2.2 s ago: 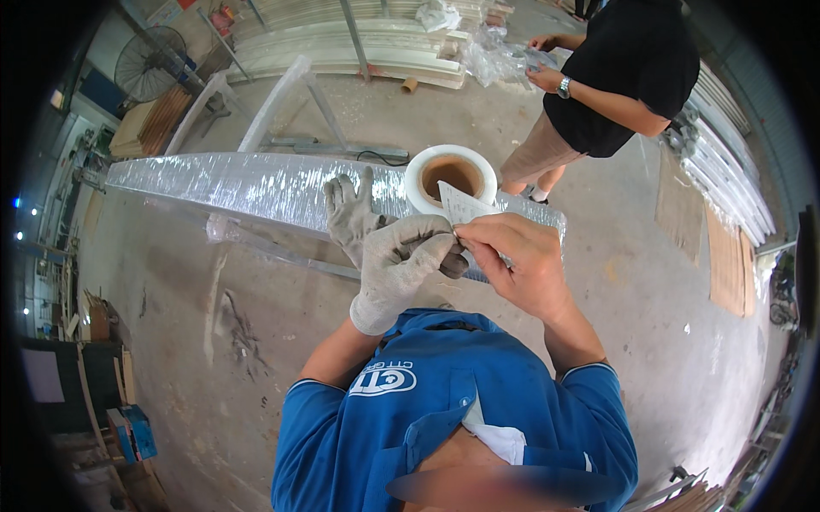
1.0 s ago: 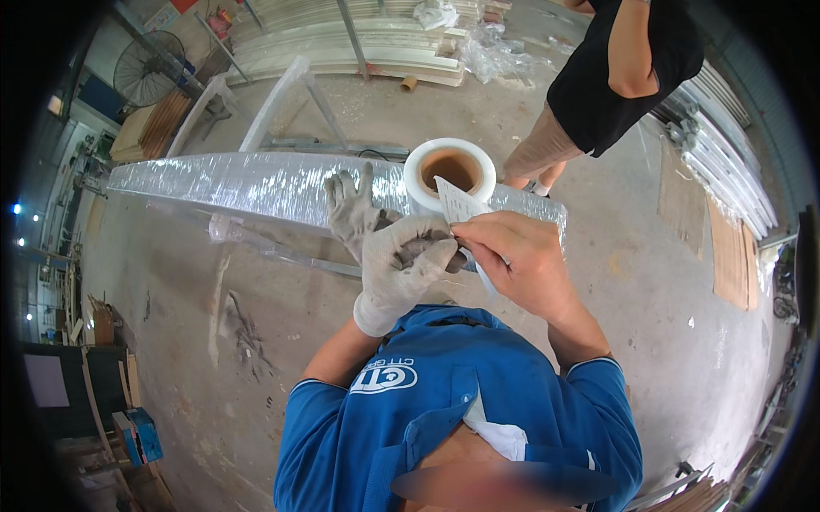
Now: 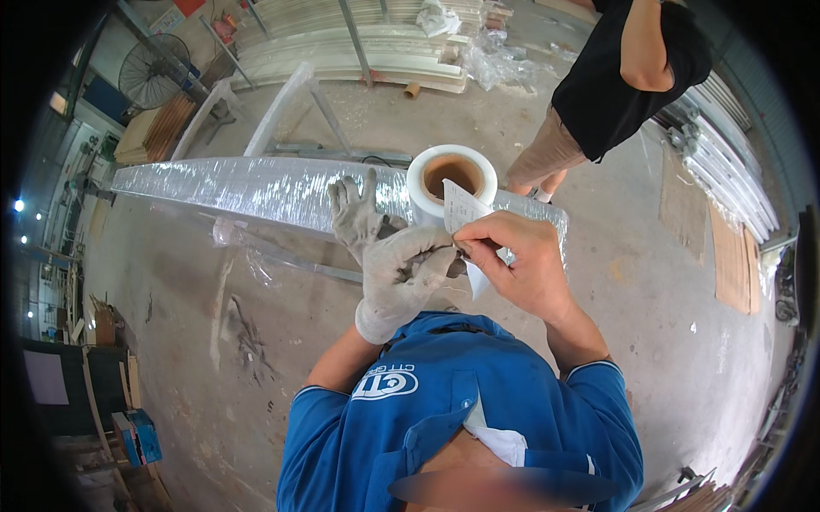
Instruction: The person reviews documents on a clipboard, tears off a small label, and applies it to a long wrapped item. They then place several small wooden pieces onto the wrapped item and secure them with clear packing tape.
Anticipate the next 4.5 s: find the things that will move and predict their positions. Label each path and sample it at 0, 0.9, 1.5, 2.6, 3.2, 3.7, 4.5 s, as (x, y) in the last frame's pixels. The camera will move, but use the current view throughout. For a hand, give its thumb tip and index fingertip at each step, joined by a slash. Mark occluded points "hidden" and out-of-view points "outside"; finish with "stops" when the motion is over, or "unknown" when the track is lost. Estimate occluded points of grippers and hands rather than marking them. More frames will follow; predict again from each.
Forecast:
white printed label: (464, 209) (476, 202) (467, 199) (477, 272) (510, 285) (520, 290) (511, 189)
left hand: (450, 253)/(452, 247) (448, 243)/(450, 238) (446, 238)/(447, 234) (449, 251)/(443, 253) (456, 248)/(457, 253) (469, 264)/(470, 269) (465, 233)/(467, 226)
right hand: (468, 245)/(462, 235) (469, 240)/(460, 228) (469, 236)/(461, 225) (472, 237)/(462, 219) (485, 249)/(487, 246) (490, 260)/(489, 258) (485, 240)/(486, 229)

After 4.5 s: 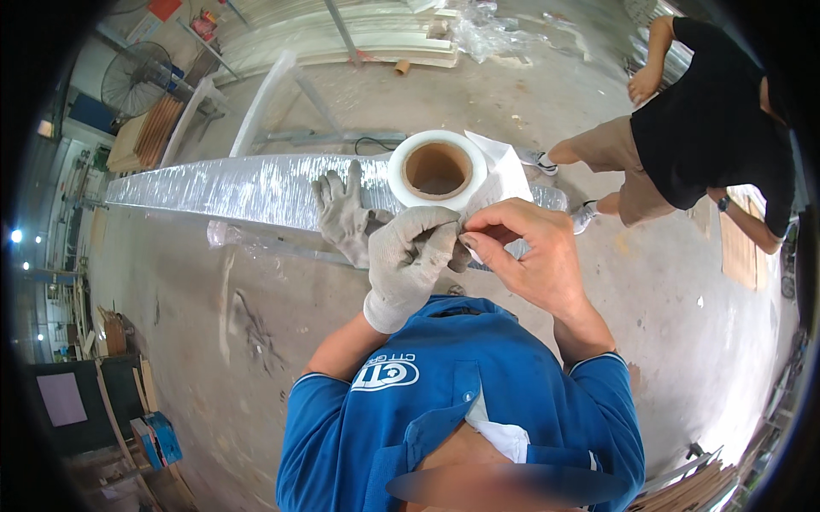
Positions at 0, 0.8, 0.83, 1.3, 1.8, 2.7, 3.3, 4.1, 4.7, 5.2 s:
white printed label: (501, 179) (494, 176) (494, 176) (477, 180) (347, 201) (277, 189) (291, 185) (283, 189) (283, 187) (290, 187)
white label backing paper: hidden hidden hidden (468, 232) (425, 251) (372, 247) (387, 291) (380, 291) (344, 267) (342, 259)
left hand: (452, 231)/(455, 222) (449, 229)/(451, 217) (449, 230)/(452, 216) (419, 224)/(427, 223) (366, 269)/(371, 268) (311, 279)/(315, 284) (313, 283)/(314, 286) (305, 273)/(307, 280) (273, 238)/(274, 233) (268, 209)/(273, 200)
right hand: (474, 237)/(475, 226) (472, 225)/(467, 214) (471, 225)/(467, 214) (492, 225)/(482, 217) (359, 153)/(349, 159) (275, 161)/(274, 156) (283, 173)/(281, 162) (287, 175)/(284, 154) (308, 173)/(313, 161) (296, 170)/(299, 165)

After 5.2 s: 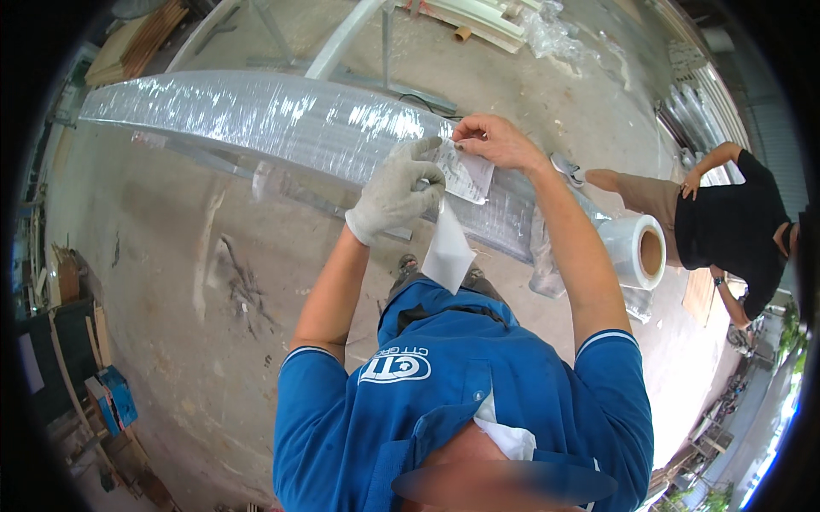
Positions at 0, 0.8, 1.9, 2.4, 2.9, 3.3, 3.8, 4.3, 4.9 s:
white label backing paper: (448, 251) (412, 261) stops
left hand: (434, 194)/(440, 183) (438, 142)/(434, 130) (444, 141)/(438, 139) (438, 146)/(430, 141) (437, 157)/(428, 125) (438, 202)/(434, 170) (423, 168)/(424, 143) (402, 162)/(405, 142) (437, 181)/(441, 156)
right hand: (459, 147)/(454, 140) (488, 167)/(495, 166) (473, 162)/(478, 151) (454, 167)/(470, 150) (460, 159)/(474, 144) (485, 163)/(495, 139) (459, 217)/(465, 170) (434, 199)/(438, 150) unknown

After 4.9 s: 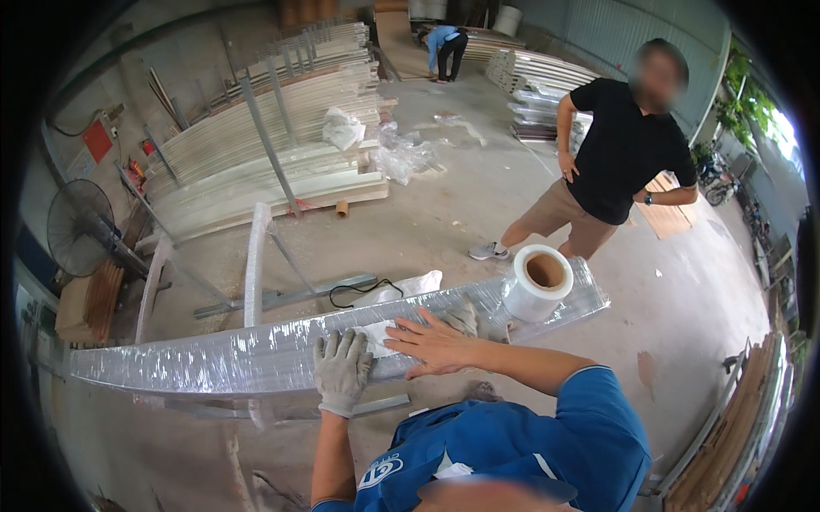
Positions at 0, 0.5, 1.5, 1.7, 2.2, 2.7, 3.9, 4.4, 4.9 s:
grey work glove: (466, 321) (466, 321) (466, 321) (466, 321) (466, 321) (466, 321) (466, 321) (466, 321) (505, 340)
left hand: (369, 354)/(360, 335) (370, 351)/(361, 335) (375, 344)/(362, 337) (363, 348)/(356, 343) (351, 352)/(341, 339) (357, 357)/(350, 352) (353, 365)/(348, 354) (502, 373)/(477, 339) (501, 329)/(489, 323)

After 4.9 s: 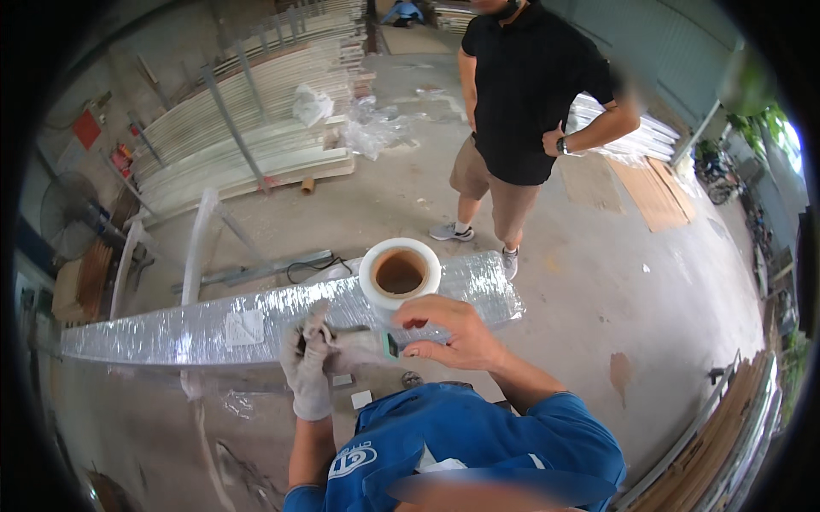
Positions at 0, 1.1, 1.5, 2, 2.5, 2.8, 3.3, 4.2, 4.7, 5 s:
grey work glove: (348, 346) (364, 431) (354, 460) (343, 426) hidden hidden hidden hidden hidden hidden
left hand: (324, 336)/(321, 326) (349, 428)/(351, 435) (331, 439)/(339, 442) (366, 450)/(360, 448) (391, 454)/(385, 458) (369, 449)/(362, 443) (386, 431)/(383, 425) (313, 416)/(320, 411) (368, 410)/(371, 397) (376, 424)/(388, 421)
right hand: (407, 354)/(398, 316) (352, 431)/(342, 420) (336, 455)/(334, 448) (326, 436)/(312, 418) (348, 395)/(328, 386) (350, 419)/(337, 408) (354, 421)/(335, 416) (328, 421)/(304, 416) (320, 362)/(288, 412) (349, 424)/(312, 456)

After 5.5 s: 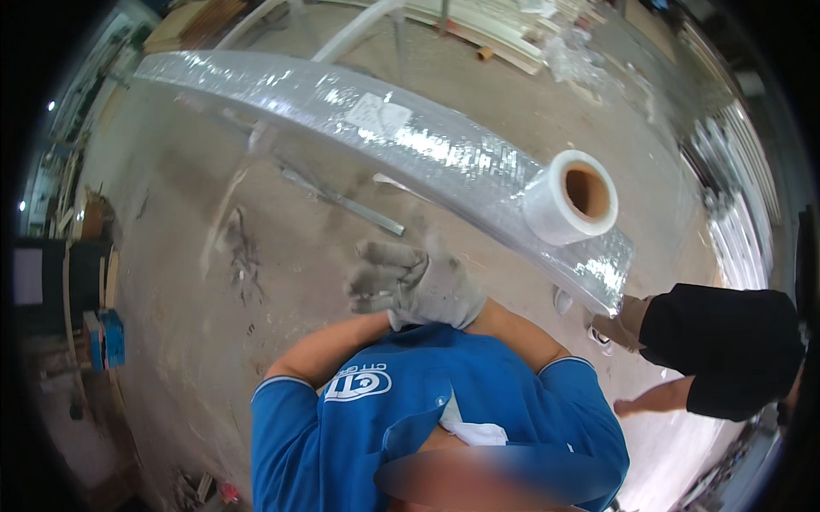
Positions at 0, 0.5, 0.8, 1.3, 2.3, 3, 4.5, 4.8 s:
white printed label: (378, 118) (378, 118) (378, 118) (378, 118) (378, 118) hidden (401, 120) hidden
roll of clear stretch film: (570, 198) (570, 198) (570, 198) (578, 208) (175, 93) (146, 91) (199, 135) (214, 96)
long plastic-wrapped bundle: (290, 87) (290, 87) (290, 87) (290, 87) (290, 87) (290, 87) (275, 102) (267, 86)
left hand: (468, 294)/(470, 290) (538, 328)/(530, 314) (565, 272)/(553, 261) (440, 218)/(445, 213) (152, 157)/(181, 143) (122, 104)/(158, 73) (232, 101)/(240, 92) (231, 99)/(237, 89)
right hand: (418, 235)/(364, 216) (617, 183)/(643, 123) (621, 159)/(658, 120) (595, 191)/(596, 159) (200, 69)/(195, 61) (144, 103)/(148, 91) (199, 100)/(224, 74) (214, 66)/(242, 52)

